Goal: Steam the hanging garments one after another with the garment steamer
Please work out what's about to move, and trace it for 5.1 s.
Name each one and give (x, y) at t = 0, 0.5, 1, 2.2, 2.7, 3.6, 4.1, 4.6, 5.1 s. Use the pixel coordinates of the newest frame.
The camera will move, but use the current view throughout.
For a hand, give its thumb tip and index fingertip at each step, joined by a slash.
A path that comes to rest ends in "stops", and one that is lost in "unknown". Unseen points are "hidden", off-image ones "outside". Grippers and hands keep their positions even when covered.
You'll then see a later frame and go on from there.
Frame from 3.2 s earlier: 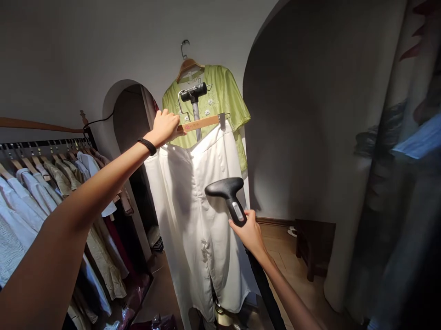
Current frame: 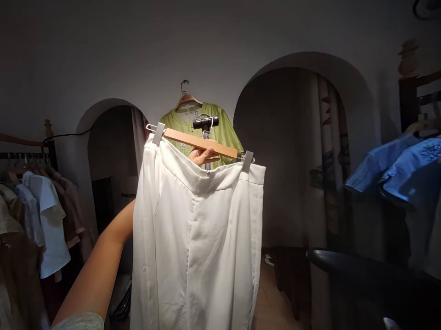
black steamer nozzle: hidden hidden hidden (184, 268) (180, 326) (190, 242) (183, 272) (175, 293) (176, 291)
white trousers on wooden clip hanger: hidden hidden (223, 255) (203, 241) (205, 244) (193, 254) (196, 245) (197, 239) (199, 235)

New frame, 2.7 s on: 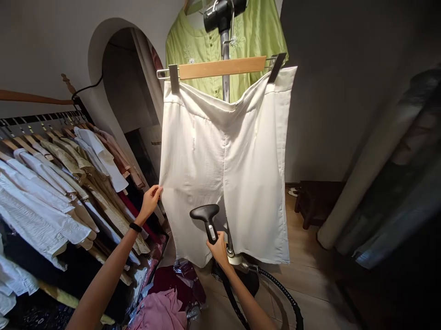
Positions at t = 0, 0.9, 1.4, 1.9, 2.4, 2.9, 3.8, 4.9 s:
black steamer nozzle: (207, 218) (210, 169) (207, 191) (202, 203) (203, 202) (208, 221) (193, 174) (209, 215)
white trousers on wooden clip hanger: (224, 170) (212, 176) (216, 171) (217, 167) (218, 164) (225, 166) (229, 167) (226, 170)
left hand: (163, 188)/(164, 189) (157, 191)/(158, 192) (159, 191)/(160, 192) (158, 190)/(159, 191) (161, 190)/(162, 191) (164, 189)/(165, 192) (176, 208)/(176, 208) (169, 220)/(169, 226)
right hand: (209, 239)/(217, 235) (209, 194)/(220, 189) (206, 213)/(215, 208) (203, 224)/(211, 218) (204, 224)/(211, 217) (209, 244)/(217, 236) (191, 200)/(201, 194) (204, 235)/(214, 232)

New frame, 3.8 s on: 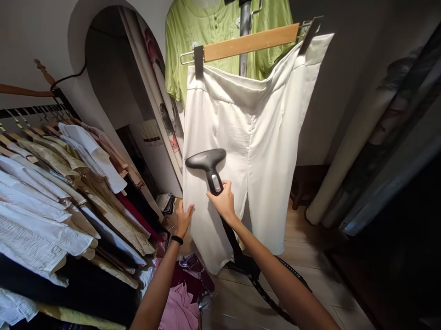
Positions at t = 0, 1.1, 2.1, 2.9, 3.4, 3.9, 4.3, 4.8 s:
black steamer nozzle: (209, 166) (226, 206) (231, 168) (229, 202) (233, 163) (231, 184) (241, 138) (223, 196)
white trousers on wooden clip hanger: (245, 156) (237, 160) (229, 168) (228, 166) (231, 166) (231, 164) (227, 165) (231, 161)
left hand: (191, 203)/(190, 204) (182, 217)/(181, 223) (182, 228)/(182, 231) (180, 226)/(179, 232) (183, 225)/(181, 232) (184, 226)/(182, 233) (185, 226)/(182, 233) (188, 225)/(185, 232)
right hand: (211, 192)/(220, 185) (224, 227)/(234, 223) (231, 192)/(240, 187) (232, 225)/(240, 219) (230, 186)/(240, 182) (230, 205)/(239, 200) (236, 167)/(249, 161) (228, 218)/(234, 211)

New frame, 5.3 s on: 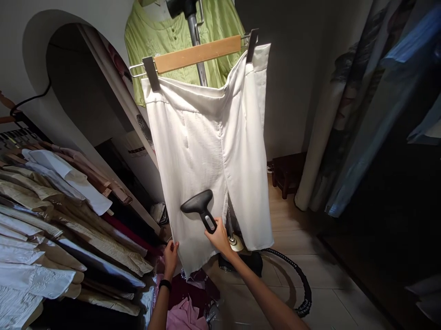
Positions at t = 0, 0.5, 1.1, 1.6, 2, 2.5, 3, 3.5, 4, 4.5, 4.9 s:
black steamer nozzle: (202, 207) (198, 176) (212, 214) (219, 184) (213, 221) (211, 218) (203, 236) (191, 244) (186, 215) (195, 240) (200, 215)
white trousers on wooden clip hanger: (212, 160) (213, 162) (217, 165) (214, 154) (212, 155) (220, 180) (224, 195) (225, 201) (226, 199) (223, 201) (222, 200)
left hand: (178, 242)/(177, 247) (179, 245)/(178, 251) (185, 250)/(184, 257) (184, 252)/(182, 259) (183, 254)/(182, 256) (182, 257)/(181, 255) (180, 263)/(180, 261) (180, 271)/(180, 269) (179, 273)/(180, 272) stops
right hand: (208, 230)/(213, 222) (202, 201)/(210, 193) (215, 234)/(221, 228) (219, 206)/(228, 200) (219, 239)/(225, 232) (214, 235)/(220, 228) (212, 251)/(216, 242) (207, 251)/(205, 245) (202, 225)/(204, 208) (214, 244)/(210, 238) (213, 226)/(214, 217)

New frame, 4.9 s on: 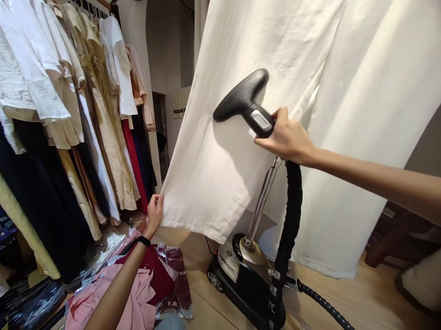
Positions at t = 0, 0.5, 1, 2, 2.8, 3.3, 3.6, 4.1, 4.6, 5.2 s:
black steamer nozzle: (246, 102) (219, 174) (255, 148) (246, 157) (222, 141) (205, 176) (228, 130) (215, 161) (216, 157) (216, 200)
white trousers on wooden clip hanger: (296, 105) (290, 114) (292, 114) (289, 117) (296, 125) (298, 124) (295, 125) (296, 126) (292, 131) (294, 127)
left hand: (162, 196)/(163, 201) (159, 195)/(159, 200) (163, 198)/(163, 202) (165, 203)/(165, 205) (166, 205)/(165, 208) (166, 204)/(165, 208) (165, 204)/(165, 208) (168, 205)/(167, 210) (166, 206)/(165, 210) (166, 208)/(164, 212)
right hand: (256, 140)/(269, 121) (244, 197)/(243, 186) (248, 179)/(267, 173) (237, 187)/(252, 183) (214, 172)/(229, 168) (204, 202)/(214, 197) (218, 161)/(234, 157) (210, 190)/(223, 186) (210, 186)/(223, 183) (211, 227)/(221, 223)

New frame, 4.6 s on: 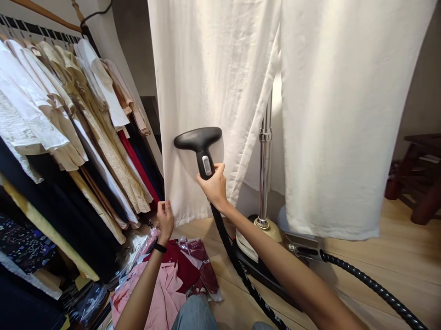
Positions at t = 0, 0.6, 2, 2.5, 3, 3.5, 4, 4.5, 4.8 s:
black steamer nozzle: (201, 147) (213, 187) (228, 181) (218, 190) (211, 176) (187, 191) (188, 159) (196, 204) (219, 171)
white trousers on wooden clip hanger: (272, 101) (272, 96) (266, 97) (267, 102) (271, 107) (270, 109) (272, 112) (268, 112) (268, 113)
left hand: (168, 202)/(169, 206) (167, 204)/(168, 208) (179, 208)/(177, 210) (173, 209)/(172, 212) (174, 212)/(174, 215) (172, 216)/(172, 219) (173, 218)/(174, 221) (171, 216)/(170, 219) (170, 214)/(169, 216)
right hand: (200, 175)/(213, 170) (212, 214)/(222, 208) (227, 205)/(239, 201) (217, 213)/(227, 208) (210, 202)/(221, 195) (189, 215)/(196, 207) (190, 187)/(199, 179) (198, 228)/(205, 221) (217, 198)/(228, 192)

